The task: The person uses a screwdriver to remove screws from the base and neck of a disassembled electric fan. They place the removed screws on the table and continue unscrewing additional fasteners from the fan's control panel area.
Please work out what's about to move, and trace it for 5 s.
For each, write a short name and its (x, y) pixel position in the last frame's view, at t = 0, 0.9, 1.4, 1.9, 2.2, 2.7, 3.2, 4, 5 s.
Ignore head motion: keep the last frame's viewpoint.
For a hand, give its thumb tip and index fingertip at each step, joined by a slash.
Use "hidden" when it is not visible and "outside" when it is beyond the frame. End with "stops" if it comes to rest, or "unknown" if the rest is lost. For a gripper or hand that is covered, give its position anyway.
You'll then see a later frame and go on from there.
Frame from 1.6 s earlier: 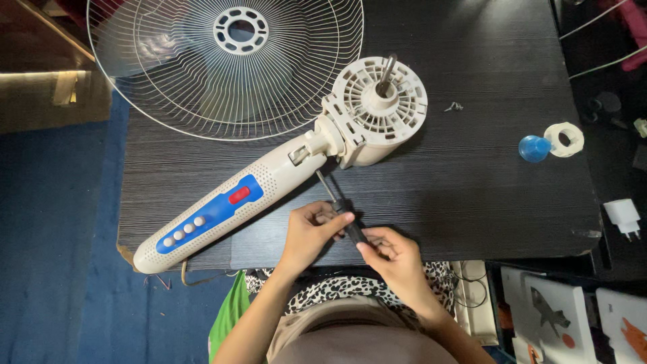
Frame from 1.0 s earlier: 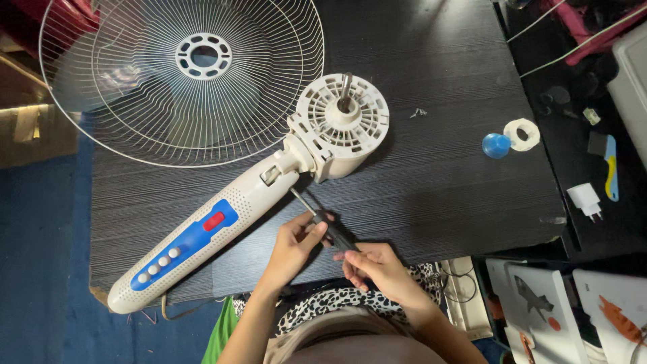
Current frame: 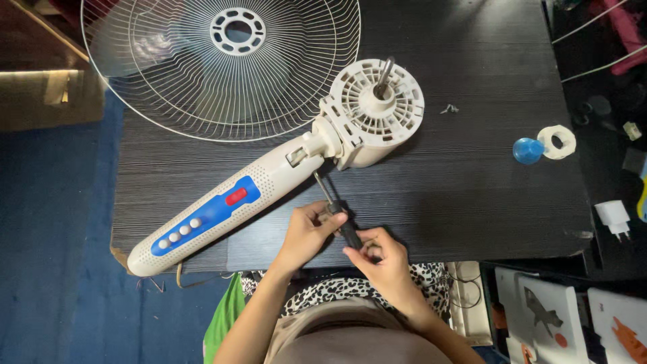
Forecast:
left hand: (344, 216)/(343, 218) (339, 219)/(343, 216) (339, 217)/(333, 220) (335, 218)/(340, 213) (338, 217)/(339, 213) (339, 217)/(342, 210) (339, 220)/(342, 214) (338, 213)/(340, 214) (332, 213)/(342, 199)
right hand: (349, 250)/(356, 236) (353, 250)/(345, 230) (348, 252)/(358, 236) (355, 251)/(346, 245) (344, 253)/(351, 239) (345, 254)/(353, 238) (352, 256)/(350, 244) (345, 257)/(347, 229) (354, 252)/(347, 232)

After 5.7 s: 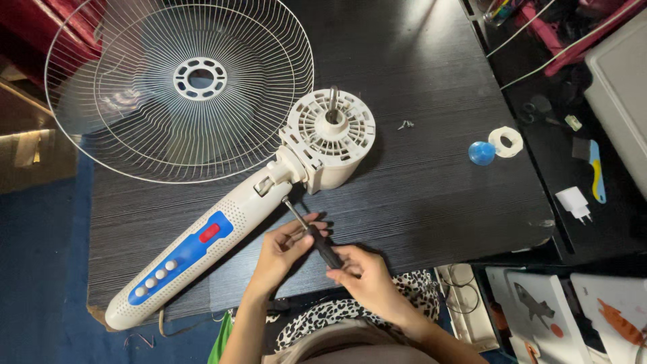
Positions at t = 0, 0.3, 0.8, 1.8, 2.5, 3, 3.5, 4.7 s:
right hand: (329, 274)/(329, 253) (329, 276)/(331, 253) (330, 277)/(330, 258) (332, 270)/(341, 249) (335, 268)/(340, 248) (336, 269)/(343, 250) (339, 274)/(328, 256) (333, 274)/(337, 251)

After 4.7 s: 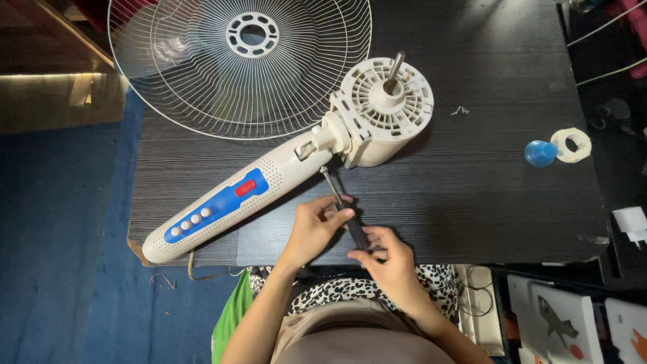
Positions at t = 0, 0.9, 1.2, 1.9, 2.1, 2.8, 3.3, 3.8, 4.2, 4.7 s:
left hand: (350, 214)/(350, 203) (350, 212)/(360, 203) (351, 217)/(352, 198) (347, 211)/(349, 198) (348, 205)/(350, 200) (349, 207)/(351, 194) (343, 207)/(352, 187) (343, 207)/(350, 199) (345, 215)/(352, 190) (344, 212)/(346, 187)
right hand: (354, 251)/(362, 230) (379, 239)/(364, 234) (366, 250)/(372, 230) (357, 245)/(367, 229) (355, 249)/(362, 227) (352, 248)/(365, 235) (359, 252)/(352, 242) (374, 240)/(360, 228) (358, 248)/(373, 238) (362, 255)/(350, 250)

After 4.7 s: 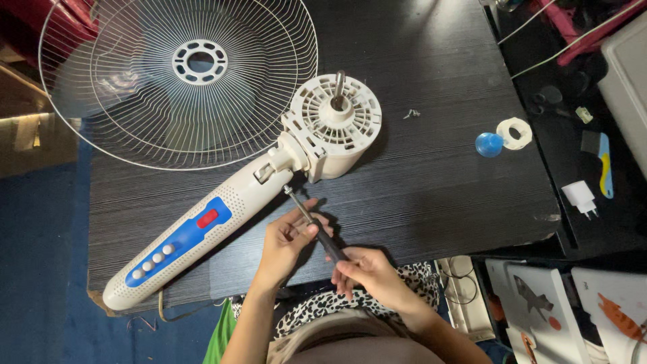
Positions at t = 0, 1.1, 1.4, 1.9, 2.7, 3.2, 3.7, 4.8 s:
left hand: (316, 227)/(315, 201) (325, 232)/(320, 203) (323, 233)/(321, 206) (320, 229)/(330, 214) (316, 228)/(327, 216) stops
right hand: (339, 266)/(328, 263) (346, 262)/(334, 247) (338, 267)/(336, 249) (348, 260)/(332, 257) (345, 261)/(332, 254) (332, 267)/(343, 245) (339, 262)/(342, 245) (353, 247)/(337, 236)

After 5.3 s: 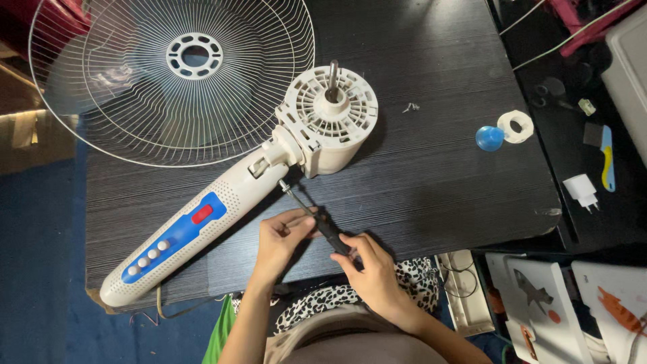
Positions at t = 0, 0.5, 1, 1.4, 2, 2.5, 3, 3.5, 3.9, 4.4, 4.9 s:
left hand: (311, 221)/(316, 208) (312, 223)/(322, 210) (312, 219)/(319, 212) (306, 214)/(320, 210) (317, 227)/(328, 210) (320, 225)/(326, 218) (322, 218)/(327, 215) (319, 221)/(327, 209) (317, 227)/(326, 207) (320, 225)/(325, 215) (323, 226)/(328, 213)
right hand: (334, 257)/(344, 239) (340, 260)/(332, 253) (347, 253)/(331, 241) (333, 258)/(345, 242) (342, 251)/(329, 253) (327, 261)/(339, 240) (331, 249)/(337, 226) (337, 251)/(346, 240) (347, 250)/(338, 236) (339, 261)/(345, 242) (333, 258)/(337, 234)

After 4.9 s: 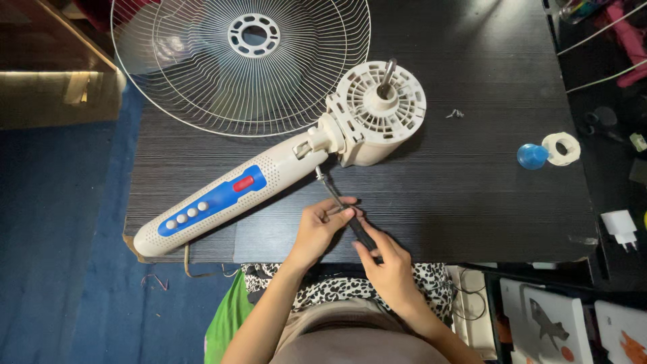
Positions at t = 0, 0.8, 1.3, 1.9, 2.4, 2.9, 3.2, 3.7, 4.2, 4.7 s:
black-handled screwdriver: (350, 216) (338, 223) (331, 221) (331, 229) (365, 215) (381, 215) (382, 214) (380, 214) (410, 188) hidden
long silver bolt: (319, 173) (324, 164) (388, 173) (471, 109) stops
white fan column with blue control panel: (231, 196) (231, 196) (231, 196) (231, 196) (231, 196) (226, 186) (223, 187) (224, 189) (223, 192) (229, 210)
left hand: (350, 211)/(356, 200) (341, 214)/(343, 211) (333, 214)/(336, 207) (340, 220)/(339, 214) (376, 225)/(360, 199) (316, 146)/(291, 116) (313, 151)/(296, 127) (311, 159)/(297, 135) (307, 168)/(296, 131) (288, 188)/(286, 156)
right hand: (355, 244)/(363, 221) (321, 173)/(329, 161) (386, 181)/(386, 174) (471, 115)/(479, 117) (368, 213)/(356, 219) (390, 198)/(374, 204) (390, 199)/(373, 205) (388, 198)/(373, 205) (398, 186)/(388, 187) (359, 146)/(368, 114)

